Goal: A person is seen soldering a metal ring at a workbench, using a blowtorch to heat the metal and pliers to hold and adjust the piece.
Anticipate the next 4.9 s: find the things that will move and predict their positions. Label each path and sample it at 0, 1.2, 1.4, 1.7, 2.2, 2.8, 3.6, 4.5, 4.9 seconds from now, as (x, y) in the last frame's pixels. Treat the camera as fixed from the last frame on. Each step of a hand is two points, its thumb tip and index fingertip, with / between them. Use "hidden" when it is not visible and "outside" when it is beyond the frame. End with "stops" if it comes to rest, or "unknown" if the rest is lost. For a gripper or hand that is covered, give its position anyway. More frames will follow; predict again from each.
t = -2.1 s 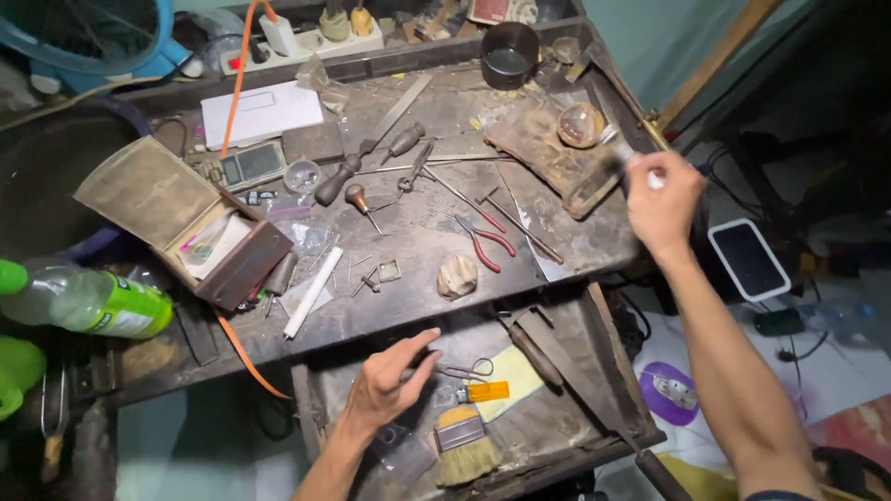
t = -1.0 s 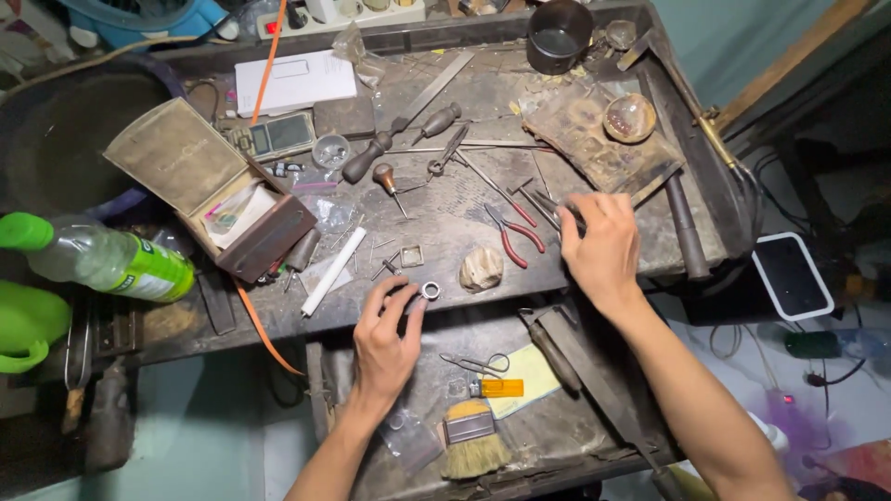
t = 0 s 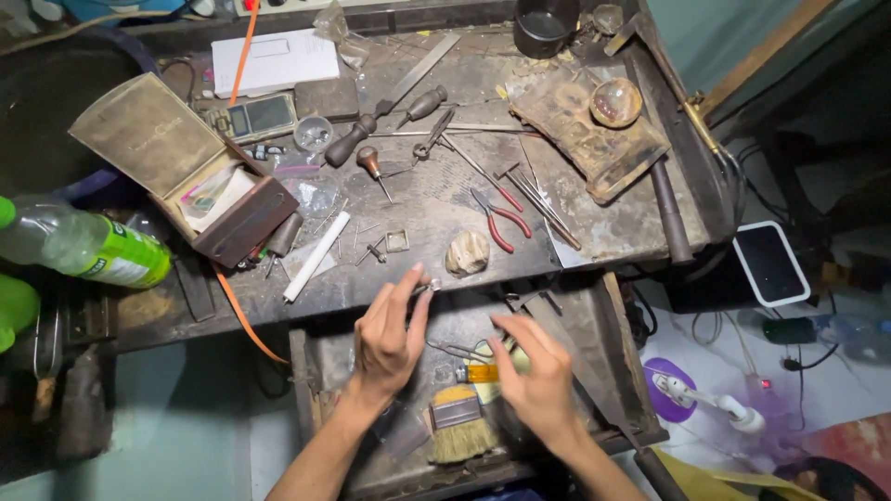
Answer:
silver metal ring: (433, 285) (455, 310) (454, 312) (458, 317) (453, 311) (458, 319) (447, 319) stops
left hand: (429, 291)/(416, 267) (449, 316)/(443, 287) (446, 317)/(448, 295) (454, 323)/(457, 308) (446, 319)/(446, 309) stops
right hand: (491, 342)/(492, 317) (464, 316)/(467, 299) (464, 318)/(466, 303) (466, 321)/(469, 304) (470, 320)/(474, 302) (467, 320)/(462, 310) (463, 345)/(463, 294) (466, 344)/(474, 290) (469, 345)/(474, 290)

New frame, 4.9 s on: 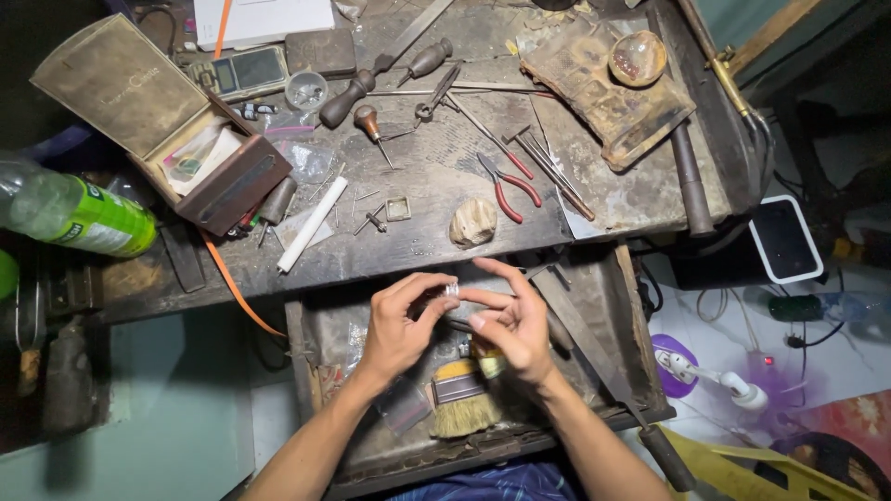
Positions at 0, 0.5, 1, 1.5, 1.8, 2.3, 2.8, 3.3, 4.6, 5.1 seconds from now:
silver metal ring: (452, 291) (455, 294) (454, 299) (457, 298) (454, 292) (450, 286) (451, 291) (446, 295) (505, 258) (480, 254)
red-handled pliers: (507, 184) (507, 184) (507, 184) (507, 184) (507, 184) (507, 184) (507, 184) (507, 189) (535, 252) (540, 256)
left hand: (452, 295)/(455, 282) (457, 299)/(457, 287) (452, 300)/(457, 288) (459, 303)/(461, 287) (450, 296)/(458, 289) (444, 289)/(455, 266) (452, 302)/(458, 293) (449, 302)/(448, 304) (488, 267)/(473, 250) (489, 264)/(482, 256)
right hand: (476, 320)/(481, 261) (477, 319)/(483, 261) (486, 311)/(489, 257) (481, 311)/(486, 262) (499, 285)/(493, 296) (482, 285)/(485, 271) (529, 208)/(527, 181) (525, 193)/(518, 167) (516, 261)/(511, 266) (533, 246)/(519, 262)

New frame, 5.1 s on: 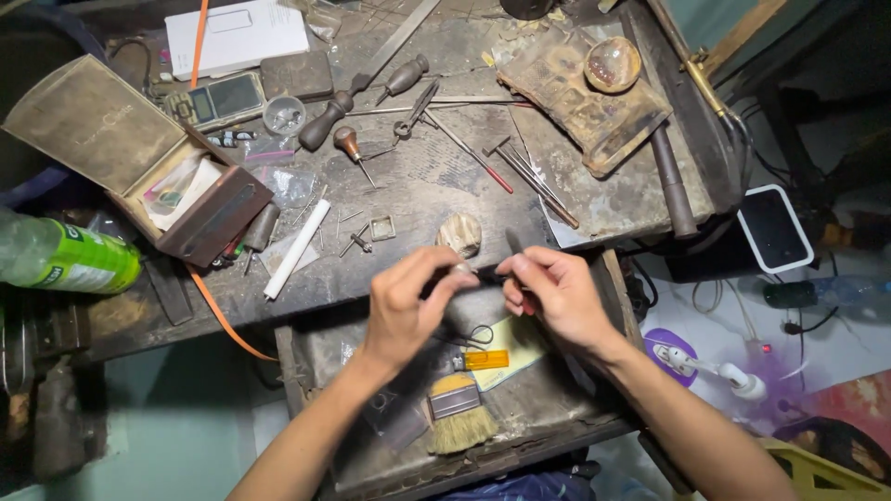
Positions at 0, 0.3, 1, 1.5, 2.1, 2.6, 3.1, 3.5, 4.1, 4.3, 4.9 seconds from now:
silver metal ring: (461, 270) (463, 218) (466, 218) (466, 219) (466, 219) (464, 219) (465, 218) (464, 219) (464, 219) (462, 216) (474, 218)
red-handled pliers: (522, 267) (506, 283) (491, 267) (492, 270) (494, 261) (495, 262) (494, 259) (491, 255) (489, 256) (492, 265) (490, 266)
left hand: (471, 280)/(463, 272) (474, 229)/(466, 211) (475, 229)/(476, 209) (475, 232)/(477, 209) (473, 232)/(476, 212) (473, 230)/(476, 212) (473, 228)/(476, 209) (474, 228)/(477, 209) (474, 229)/(477, 209) (474, 228)/(476, 206) (471, 214)/(485, 209)
right hand: (515, 258)/(502, 274) (513, 269)/(490, 279) (503, 261)/(473, 268) (502, 261)/(474, 273) (497, 251)/(479, 269) (495, 250)/(482, 274) (491, 249)/(484, 275) (488, 250)/(481, 274) (489, 254)/(481, 277) (491, 254)/(476, 269) (496, 258)/(472, 265)

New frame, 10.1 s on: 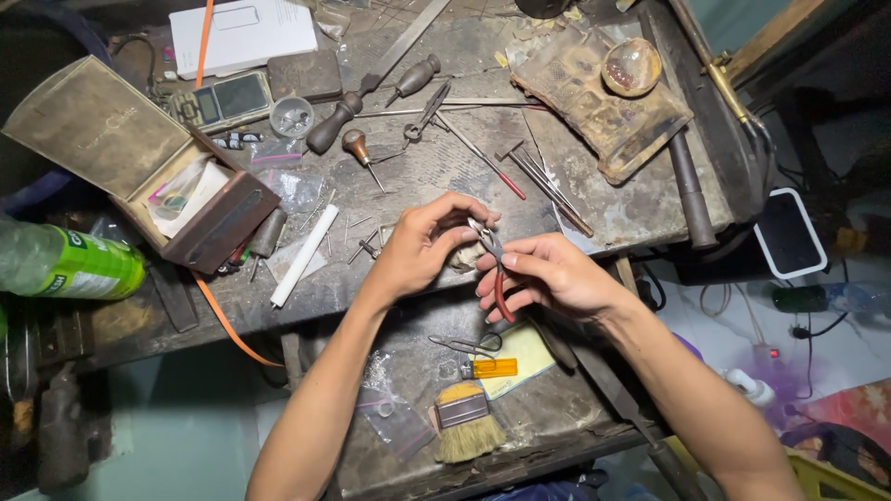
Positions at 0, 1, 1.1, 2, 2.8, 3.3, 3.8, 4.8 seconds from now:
right hand: (504, 260)/(480, 269) (501, 258)/(481, 270) (501, 260)/(481, 270) (495, 253)/(491, 279) (493, 254)/(491, 280) (502, 261)/(485, 278) (496, 255)/(494, 280) (499, 259)/(486, 278)

